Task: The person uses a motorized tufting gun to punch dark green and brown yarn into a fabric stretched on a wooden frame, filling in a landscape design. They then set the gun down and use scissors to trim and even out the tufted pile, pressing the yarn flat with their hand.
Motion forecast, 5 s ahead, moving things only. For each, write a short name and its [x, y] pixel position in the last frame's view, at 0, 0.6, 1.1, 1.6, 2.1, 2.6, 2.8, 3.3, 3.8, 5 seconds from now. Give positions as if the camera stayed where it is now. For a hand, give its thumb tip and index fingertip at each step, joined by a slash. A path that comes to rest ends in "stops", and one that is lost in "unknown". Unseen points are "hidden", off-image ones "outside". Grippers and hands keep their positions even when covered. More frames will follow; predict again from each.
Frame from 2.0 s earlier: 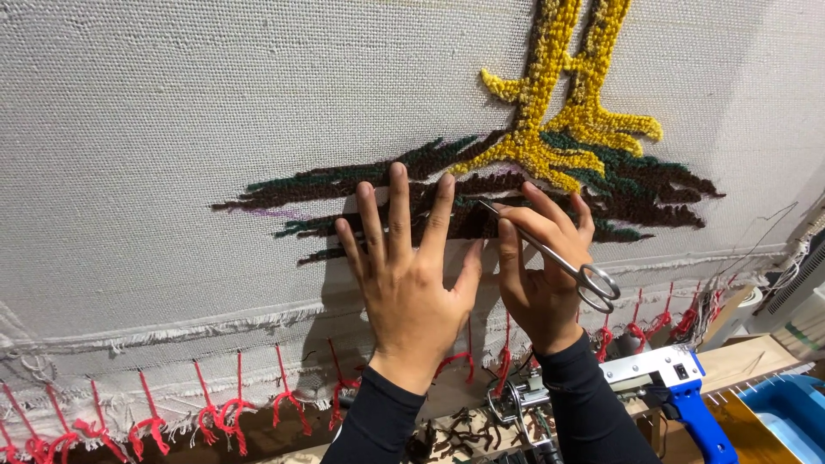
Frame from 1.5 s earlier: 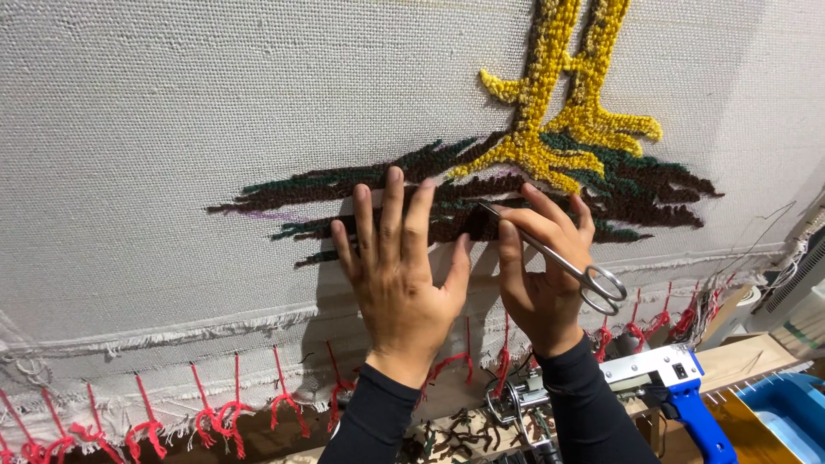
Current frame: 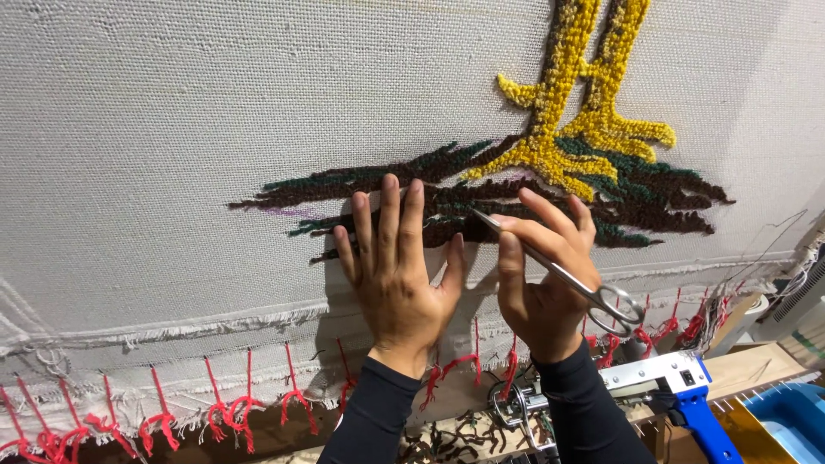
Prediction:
silver metal scissors: [562, 273] [508, 259] [509, 262] [508, 258] [513, 259] [531, 268] [520, 262] [519, 262] [567, 293] [668, 285]
left hand: [458, 236]/[414, 185] [457, 236]/[415, 183] [457, 237]/[415, 182] [454, 234]/[416, 182] [455, 237]/[415, 183] [456, 239]/[415, 184] [454, 238]/[415, 184] [456, 238]/[415, 184] [467, 240]/[416, 183] [432, 251]/[347, 191]
right hand: [503, 230]/[501, 223] [457, 222]/[452, 212] [458, 222]/[453, 214] [457, 222]/[453, 212] [456, 224]/[455, 215] [474, 228]/[472, 218] [464, 223]/[462, 216] [467, 224]/[465, 218] [510, 253]/[512, 242] [609, 239]/[623, 230]

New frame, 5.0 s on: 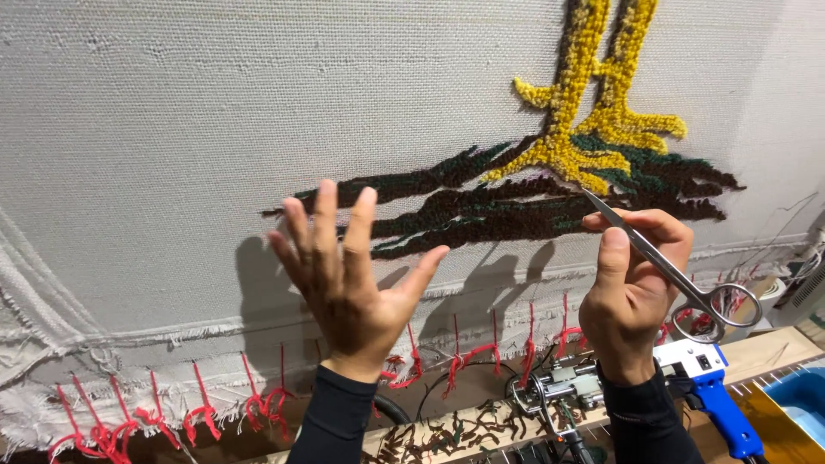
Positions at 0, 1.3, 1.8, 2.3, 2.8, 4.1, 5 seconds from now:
silver metal scissors: [673, 273] [646, 257] [625, 254] [647, 251] [648, 249] outside outside
left hand: [448, 250]/[369, 197] [528, 268]/[514, 218] [529, 270]/[517, 216] [532, 272]/[520, 214] [526, 276]/[519, 215] [559, 265]/[559, 210] [563, 244]/[585, 186]
right hand: [615, 232]/[628, 223] [558, 238]/[563, 222] [540, 229]/[538, 212] [547, 230]/[550, 215] [547, 229]/[549, 216] [722, 209]/[720, 200] [651, 236]/[658, 223]

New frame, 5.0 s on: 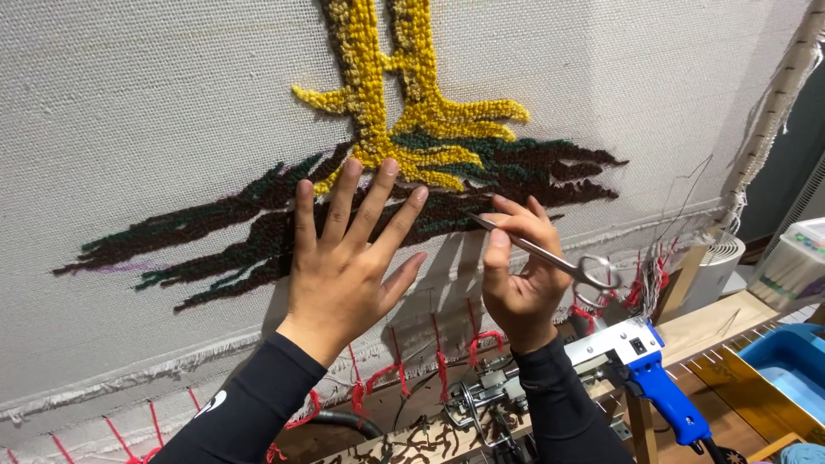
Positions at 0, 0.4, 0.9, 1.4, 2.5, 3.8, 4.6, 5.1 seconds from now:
silver metal scissors: [552, 259] [743, 233] [718, 282] [709, 300] [728, 350] stops
silver tufting gun with blue handle: [594, 357] [594, 357] [594, 357] [579, 349] [630, 352] [739, 276] [755, 278] [729, 284]
left hand: [423, 254]/[424, 189] [468, 328]/[465, 283] [497, 455]/outside [517, 449]/outside [600, 460]/[590, 460] [608, 312]/[600, 324] [623, 306]/[602, 299] [544, 261]/[543, 231]
right hand: [502, 235]/[506, 219] [694, 211]/[662, 199] [762, 291]/[743, 297] [684, 315]/[697, 322] [724, 340]/[680, 373] outside/[770, 353] outside/[766, 347] outside/[762, 345]

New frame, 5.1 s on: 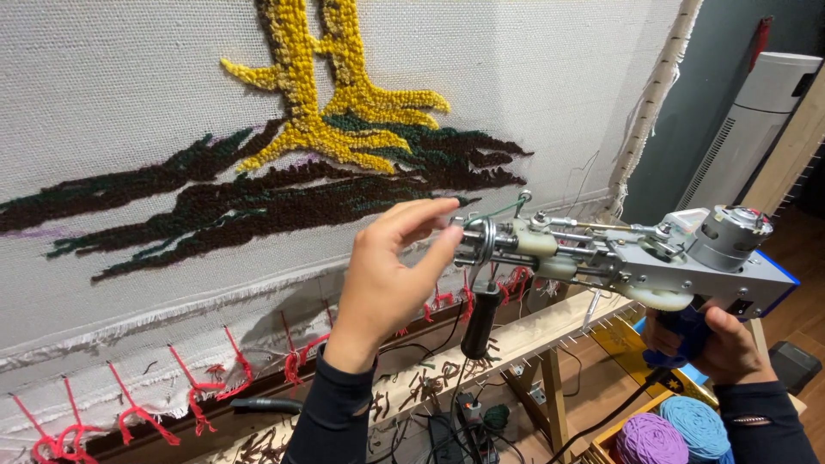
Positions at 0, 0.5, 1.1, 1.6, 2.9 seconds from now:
silver tufting gun with blue handle: [629, 262] [599, 273] [584, 280] [648, 229] [634, 237]
left hand: [453, 231]/[455, 203] [436, 249]/[434, 246] [429, 242]/[423, 234] [475, 247]/[489, 228] [527, 272]/[524, 263]
right hand: [714, 310]/[652, 313] [685, 313]/[646, 317] [671, 313]/[642, 310] [737, 292]/[672, 295] [729, 314]/[683, 310]

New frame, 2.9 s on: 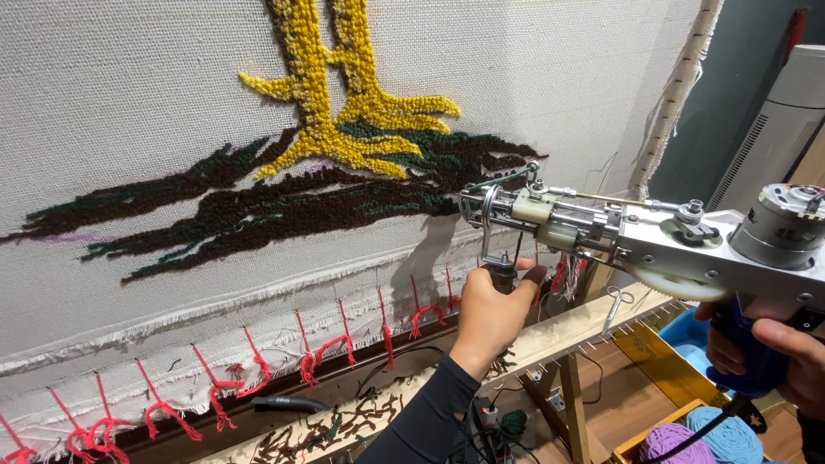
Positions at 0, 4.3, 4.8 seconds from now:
silver tufting gun with blue handle: [647, 242] [664, 245] [656, 240]
left hand: [535, 278]/[532, 268] [535, 310]/[536, 315] [528, 293]/[532, 303]
right hand: [749, 323]/[702, 318] outside/[810, 326] [789, 335]/[743, 324]

